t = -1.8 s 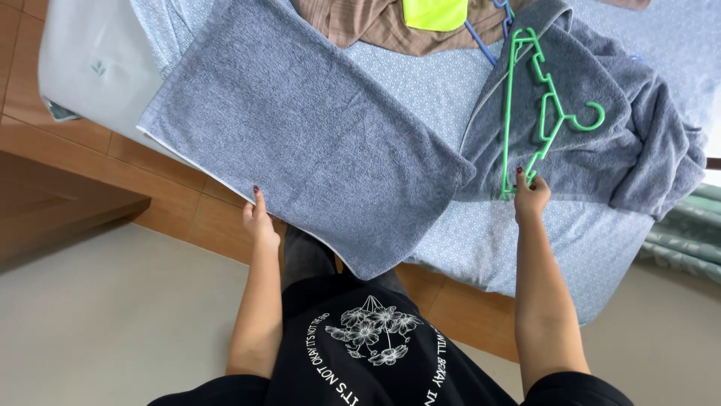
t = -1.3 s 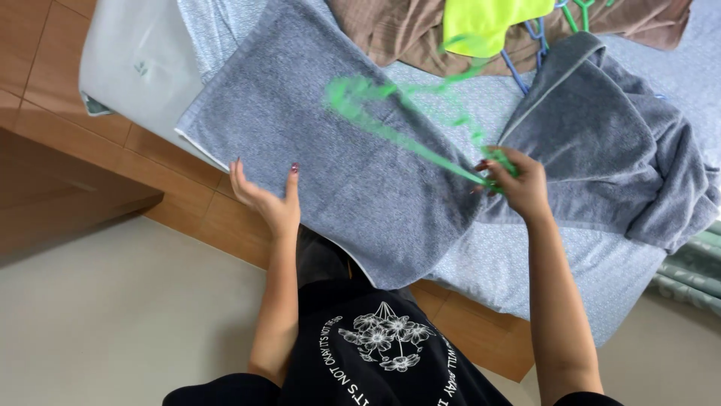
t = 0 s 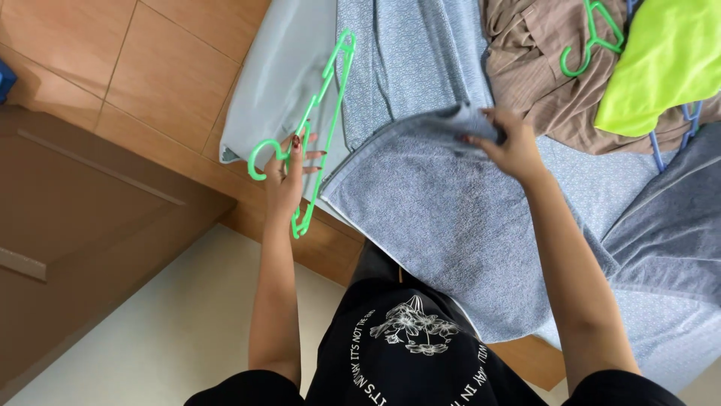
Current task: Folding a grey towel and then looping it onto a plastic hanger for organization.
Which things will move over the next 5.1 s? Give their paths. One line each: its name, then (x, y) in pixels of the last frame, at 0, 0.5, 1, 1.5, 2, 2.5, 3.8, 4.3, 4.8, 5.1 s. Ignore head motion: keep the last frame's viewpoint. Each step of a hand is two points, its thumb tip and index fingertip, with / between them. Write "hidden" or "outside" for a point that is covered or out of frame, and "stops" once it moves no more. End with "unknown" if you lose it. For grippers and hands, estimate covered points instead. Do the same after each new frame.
folded grey towel: (467, 220) (510, 268) (536, 282) (557, 309) (557, 309) (542, 293) (581, 330) (543, 293) (525, 276) (520, 269)
green plastic hanger: (315, 135) (445, 162) (452, 214) (438, 215) (435, 210) (438, 198) (481, 232) (473, 231) (470, 217) (433, 188)
left hand: (295, 142)/(305, 128) (424, 189)/(433, 179) (449, 245)/(477, 224) (441, 248)/(451, 222) (448, 243)/(439, 219) (419, 222)/(413, 193) (519, 261)/(498, 254) (473, 234)/(468, 220) (483, 242)/(464, 218) (439, 208)/(434, 189)
right hand: (471, 142)/(485, 118) (476, 201)/(478, 188) (497, 191)/(506, 192) (487, 236)/(512, 229) (385, 269)/(402, 243) (392, 235)/(394, 226) (480, 295)/(488, 292) (490, 287)/(486, 280) (482, 285)/(480, 276) (445, 272)/(445, 261)

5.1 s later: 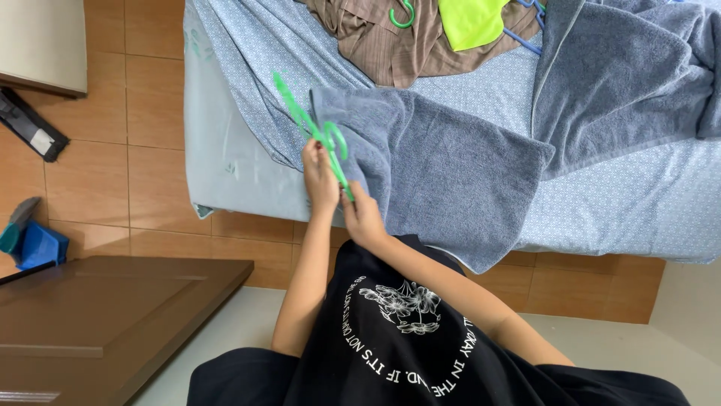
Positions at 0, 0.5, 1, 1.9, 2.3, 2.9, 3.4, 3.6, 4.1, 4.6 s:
folded grey towel: (437, 175) (418, 168) (417, 160) stops
green plastic hanger: (321, 141) (328, 83) (338, 45) stops
blue plastic hanger: hidden hidden outside outside outside outside (366, 136) (356, 168) (334, 249) (348, 252)
left hand: (324, 149)/(321, 141) (293, 142)/(261, 129) (339, 111)/(280, 99) (334, 127)/(277, 113) (341, 110)/(283, 96) (344, 136)/(311, 123) (364, 162)/(352, 127) (348, 188)/(343, 157) (332, 245)/(332, 234) (355, 258)/(349, 246)
right hand: (346, 192)/(344, 185) (345, 109)/(338, 109) (342, 4)/outside (271, 1)/outside (293, 13)/(301, 4) outside (383, 197)/(370, 185) (375, 224)/(364, 216) (378, 272)/(373, 259) (364, 265)/(355, 244)

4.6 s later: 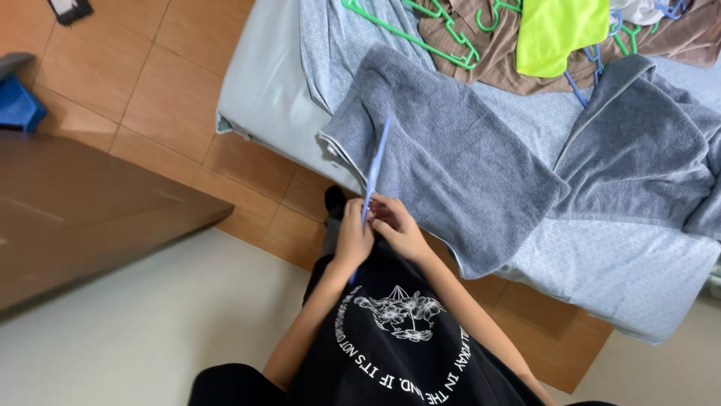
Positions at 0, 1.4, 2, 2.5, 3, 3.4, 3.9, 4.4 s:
folded grey towel: (445, 158) (462, 157) (461, 160) (456, 150) (454, 149) (447, 149) (450, 164) (447, 163)
blue plastic hanger: (370, 197) (323, 107) (326, 119) (315, 110) (305, 107) (326, 82) (331, 93) (338, 84)
left hand: (366, 211)/(365, 198) (319, 129)/(327, 122) (321, 134)/(330, 130) (310, 131)/(318, 124) (300, 123)/(310, 119) (314, 117)/(321, 131) (322, 127)/(320, 114) (320, 125)/(321, 112)
right hand: (374, 220)/(371, 197) (414, 139)/(421, 133) (382, 138)/(401, 132) (370, 107)/(382, 106) (352, 114)/(378, 104) (330, 153)/(337, 136) (334, 161)/(331, 146) (322, 154)/(322, 135)

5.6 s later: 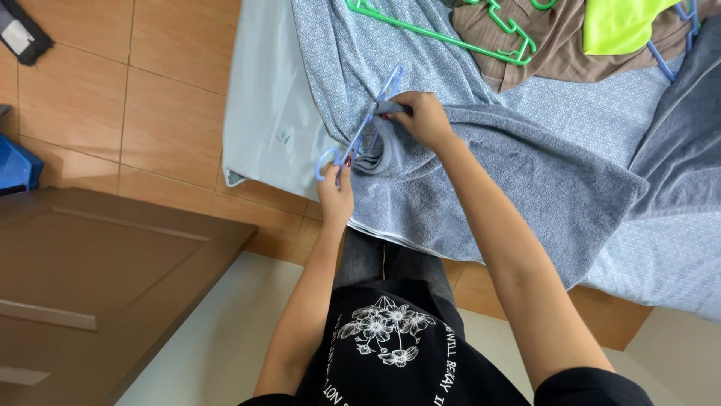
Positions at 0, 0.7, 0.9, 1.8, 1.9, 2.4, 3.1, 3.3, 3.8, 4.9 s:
folded grey towel: (496, 189) (513, 195) (515, 193) (482, 199) (480, 202) (517, 206) (544, 205) (553, 199) (544, 210) (517, 202)
blue plastic hanger: (363, 133) (360, 143) (364, 144) (365, 147) (372, 148) (401, 159) (435, 194) (435, 189) (435, 202) (420, 191)
left hand: (346, 166)/(349, 161) (342, 174)/(346, 162) (345, 176)/(348, 169) (348, 174)/(348, 176) (352, 175)/(352, 176) (381, 195)/(381, 186) (427, 222)/(435, 199) (423, 222)/(432, 198) (415, 239)/(427, 206) (387, 198)/(400, 179)
right hand: (389, 122)/(389, 109) (418, 178)/(421, 166) (426, 192)/(424, 177) (411, 148)/(412, 123) (412, 147)/(412, 127) (415, 139)/(424, 130) (449, 164)/(450, 144) (460, 181)/(470, 158) (414, 246)/(444, 206) (428, 194)/(431, 187)

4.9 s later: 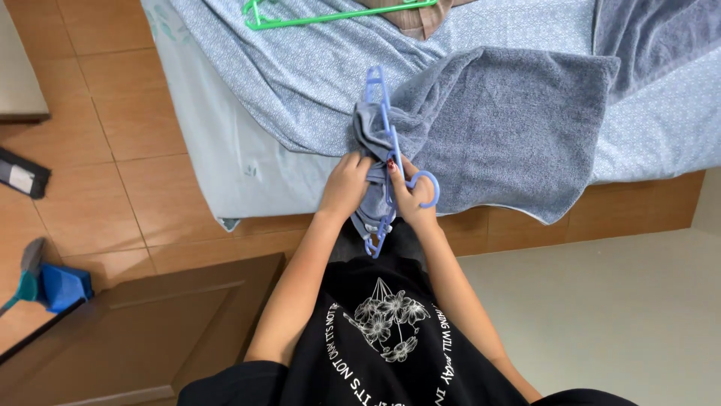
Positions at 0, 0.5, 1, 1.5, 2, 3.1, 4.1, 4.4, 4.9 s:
folded grey towel: (484, 135) (483, 128) (476, 131) (451, 151) (455, 164) (586, 259) (581, 229) (559, 218) (498, 174)
blue plastic hanger: (389, 164) (392, 160) (405, 150) (480, 157) (544, 166) (694, 206) (651, 192) (595, 252) (467, 219)
left hand: (365, 182)/(369, 161) (351, 165)/(351, 158) (333, 166)/(342, 177) (292, 170)/(307, 179) (324, 183)/(333, 170) (520, 181)/(473, 131) (483, 214)/(473, 179) (406, 173)/(421, 150) (421, 166)/(410, 158)
right hand: (396, 163)/(398, 155) (399, 156)/(399, 160) (407, 148)/(417, 141) (487, 144)/(495, 145) (574, 150)/(559, 156) (708, 222)/(707, 222) (663, 196)/(671, 194) (575, 265)/(591, 249) (500, 260)/(484, 218)

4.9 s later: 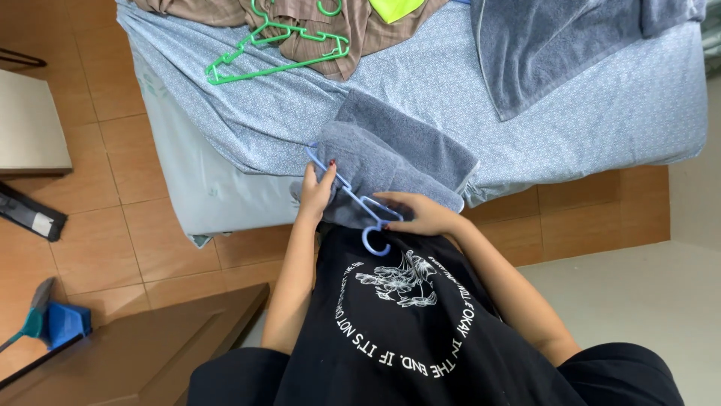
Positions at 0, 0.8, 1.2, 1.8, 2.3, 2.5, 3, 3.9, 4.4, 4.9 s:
folded grey towel: (389, 164) (393, 159) (398, 169) (431, 158) (430, 127) (431, 110) (430, 116) (428, 130) (425, 228) (395, 183)
blue plastic hanger: (370, 203) (397, 186) (419, 161) (455, 141) (464, 105) (496, 78) (489, 82) (447, 104) (428, 180) (394, 216)
left hand: (333, 165)/(329, 162) (340, 171)/(330, 166) (366, 186)/(359, 182) (368, 178)/(352, 130) (388, 160)/(371, 136) (449, 217)/(438, 163) (410, 172)/(420, 138) (351, 126)/(296, 72) (411, 150)/(410, 140) (387, 166)/(381, 165)
right hand: (387, 229)/(373, 196) (426, 191)/(398, 197) (423, 172)/(430, 178) (483, 152)/(478, 160) (480, 133)/(469, 132) (482, 104)/(467, 95) (497, 59)/(477, 56) (482, 125)/(462, 116) (470, 193)/(449, 194) (464, 148)/(456, 151)

